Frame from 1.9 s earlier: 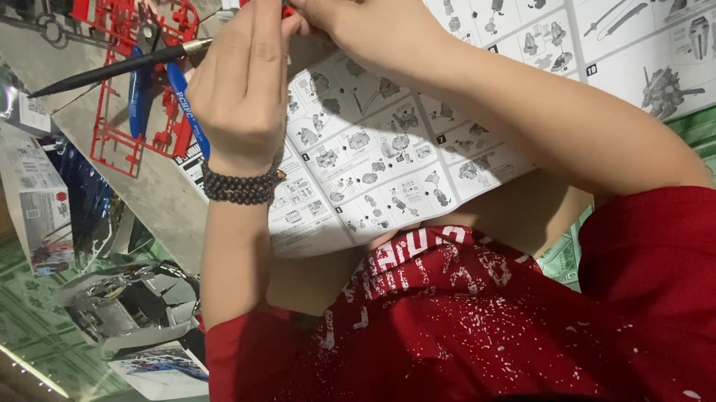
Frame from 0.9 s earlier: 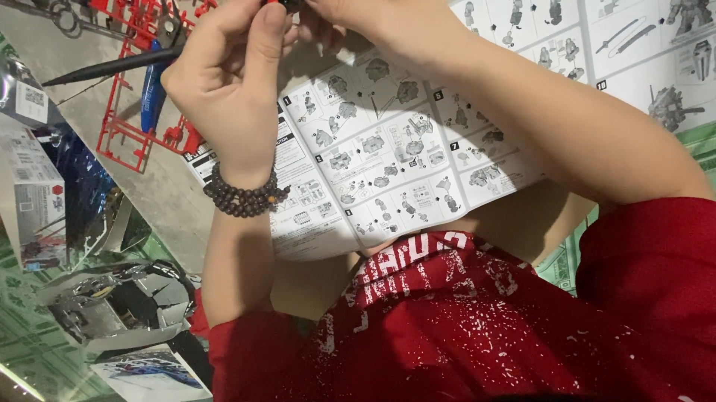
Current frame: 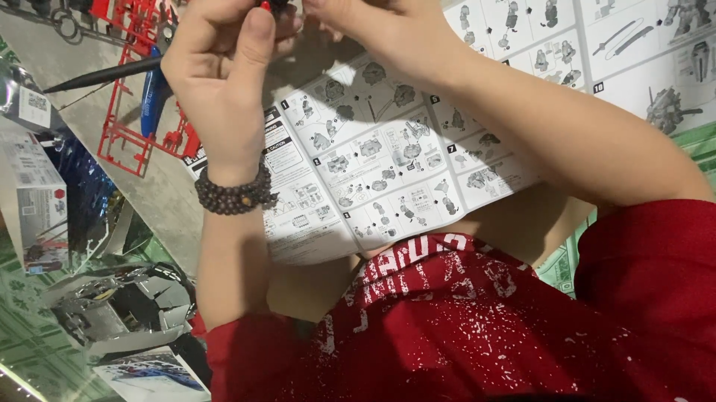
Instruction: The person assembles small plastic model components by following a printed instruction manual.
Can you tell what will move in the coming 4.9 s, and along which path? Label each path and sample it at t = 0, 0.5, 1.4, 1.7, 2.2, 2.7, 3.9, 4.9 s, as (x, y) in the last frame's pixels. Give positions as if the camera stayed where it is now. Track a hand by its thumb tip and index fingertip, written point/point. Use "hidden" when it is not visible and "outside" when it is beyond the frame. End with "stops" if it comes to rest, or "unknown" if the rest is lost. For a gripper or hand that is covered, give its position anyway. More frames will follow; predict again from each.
small black and red model component: (275, 4) (278, 8) (281, 14) (284, 16) (287, 8) (288, 31) (298, 43) (308, 46)
left hand: (264, 20)/outside (264, 32)/(258, 3) (275, 32)/(260, 11) (281, 34)/(266, 18) (274, 26)/(272, 2) (260, 37)/(269, 12) (242, 42)/(261, 33) (301, 52)/(299, 26)
right hand: (322, 6)/(311, 15) (311, 19)/(291, 11) (304, 34)/(290, 16) (308, 30)/(293, 20) (311, 16)/(297, 6) (295, 54)/outside (292, 68)/(283, 18) (317, 55)/outside

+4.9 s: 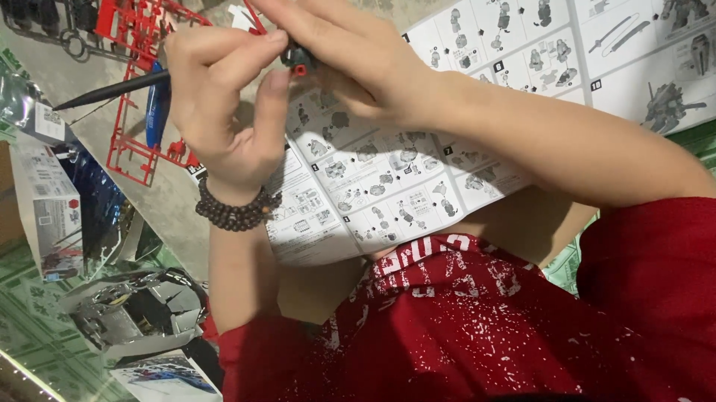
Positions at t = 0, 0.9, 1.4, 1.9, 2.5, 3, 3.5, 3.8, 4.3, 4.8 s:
small black and red model component: (296, 59) (284, 36) (294, 40) (290, 41) (290, 53) (287, 30) (287, 37) (291, 31) (293, 20) (311, 42)
left hand: (289, 65)/(285, 41) (284, 49)/(272, 22) (289, 58)/(279, 33) (292, 56)/(275, 27) (299, 61)/(280, 41) (290, 42)/(279, 27) (290, 52)/(281, 38) (291, 46)/(288, 42) (283, 55)/(270, 18) (322, 54)/(307, 23)
right hand: (308, 64)/(260, 5) (296, 56)/(269, 13) (303, 56)/(281, 28) (298, 57)/(273, 18) (308, 67)/(262, 15) (304, 45)/(269, 8) (304, 54)/(273, 20) (309, 50)/(286, 23) (315, 6)/(289, 6) (314, 7)/(295, 22)

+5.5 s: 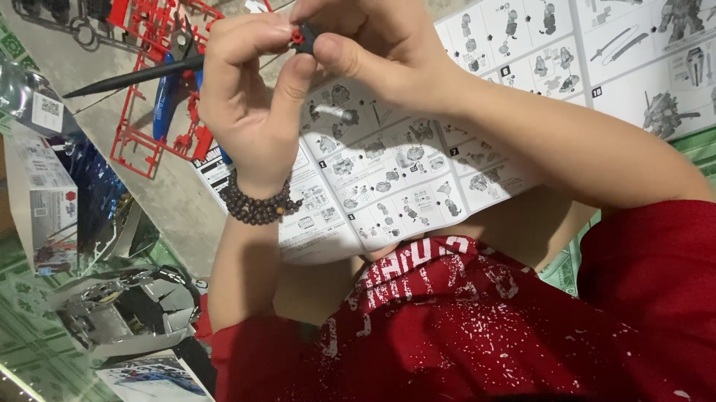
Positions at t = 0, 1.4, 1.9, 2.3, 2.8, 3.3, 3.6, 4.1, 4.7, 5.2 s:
small black and red model component: (304, 39) (313, 44) (308, 43) (308, 52) (308, 42) (300, 25) (305, 30) (307, 39) (316, 52) (316, 53)
left hand: (312, 55)/(284, 35) (306, 68)/(302, 38) (287, 64)/(315, 48) (291, 67)/(315, 54) (291, 57)/(308, 22) (315, 41)/(290, 1) (314, 47)/(292, 4) (312, 50)/(300, 3) (323, 60)/(314, 14) (321, 60)/(312, 17)
right hand: (320, 54)/(295, 15) (321, 68)/outside (310, 66)/(308, 17) (312, 74)/(308, 38) (320, 61)/(304, 28) (323, 24)/outside (327, 32)/(307, 12) (320, 37)/(306, 18) (323, 55)/(312, 34) (324, 57)/(309, 31)

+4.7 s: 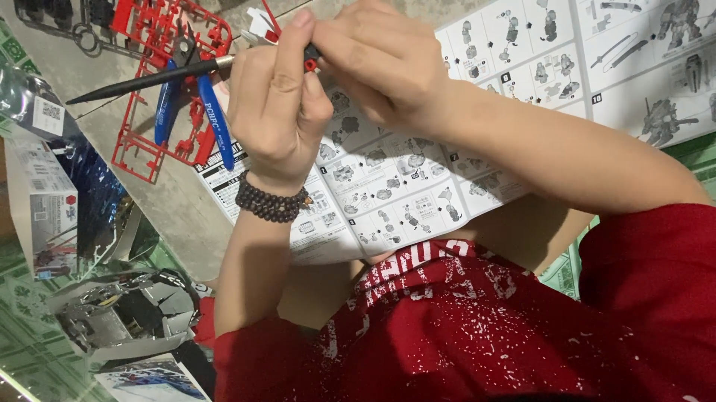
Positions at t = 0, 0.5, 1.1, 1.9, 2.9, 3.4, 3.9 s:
small black and red model component: (311, 57) (311, 58) (311, 60) (308, 32) (309, 50) (320, 58) (314, 52)
left hand: (318, 65)/(309, 19) (317, 65)/(307, 22) (315, 73)/(304, 24) (310, 55)/(298, 19) (311, 65)/(293, 27) (335, 73)/(303, 39) (307, 80)/(291, 35)
right hand: (318, 60)/(307, 40) (320, 62)/(304, 37) (317, 66)/(305, 40) (323, 43)/(293, 12) (319, 57)/(294, 22) (330, 63)/(306, 8) (325, 66)/(312, 25)

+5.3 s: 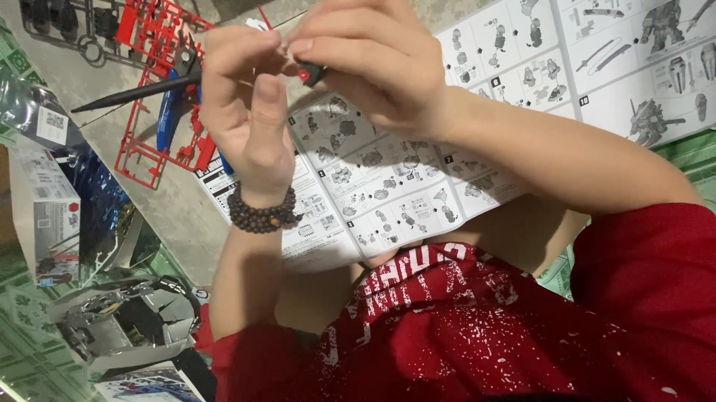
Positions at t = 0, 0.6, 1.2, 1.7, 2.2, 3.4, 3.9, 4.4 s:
small black and red model component: (309, 70) (322, 100) (315, 79) (316, 77) (314, 85) (291, 49) (285, 62) (297, 77)
left hand: (271, 77)/(273, 41) (325, 100)/(319, 56) (320, 74)/(312, 40) (320, 85)/(293, 54) (309, 85)/(300, 79) (301, 57)/(287, 20) (302, 76)/(291, 17) (279, 67)/(319, 37)
right hand: (303, 74)/(297, 49) (319, 93)/(305, 80) (309, 74)/(299, 60) (311, 70)/(298, 50) (313, 96)/(303, 56) (312, 57)/(298, 32) (313, 53)/(317, 15) (307, 79)/(283, 62)

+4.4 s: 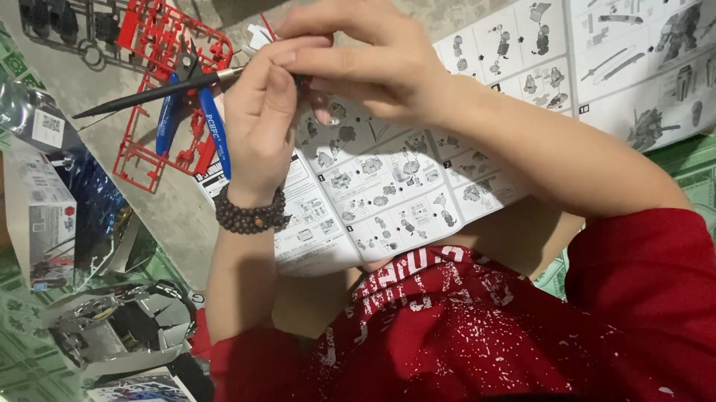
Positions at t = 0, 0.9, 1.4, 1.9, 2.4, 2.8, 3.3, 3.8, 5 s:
small black and red model component: (300, 80) (307, 87) (305, 75) (306, 82) (302, 69) (303, 69) (302, 67) (283, 65) (303, 74)
left hand: (283, 70)/(321, 42) (289, 85)/(280, 79) (282, 64)/(287, 62) (288, 73)/(288, 75) (281, 65)/(285, 66) (285, 61)/(284, 70) (286, 56)/(287, 67) (267, 69)/(274, 47) (312, 82)/(291, 61)
right hand: (309, 83)/(286, 65) (320, 93)/(280, 66) (321, 71)/(281, 52) (328, 85)/(284, 64) (325, 74)/(281, 50) (320, 70)/(285, 52) (325, 80)/(288, 54) (324, 53)/(298, 26) (318, 81)/(292, 54)

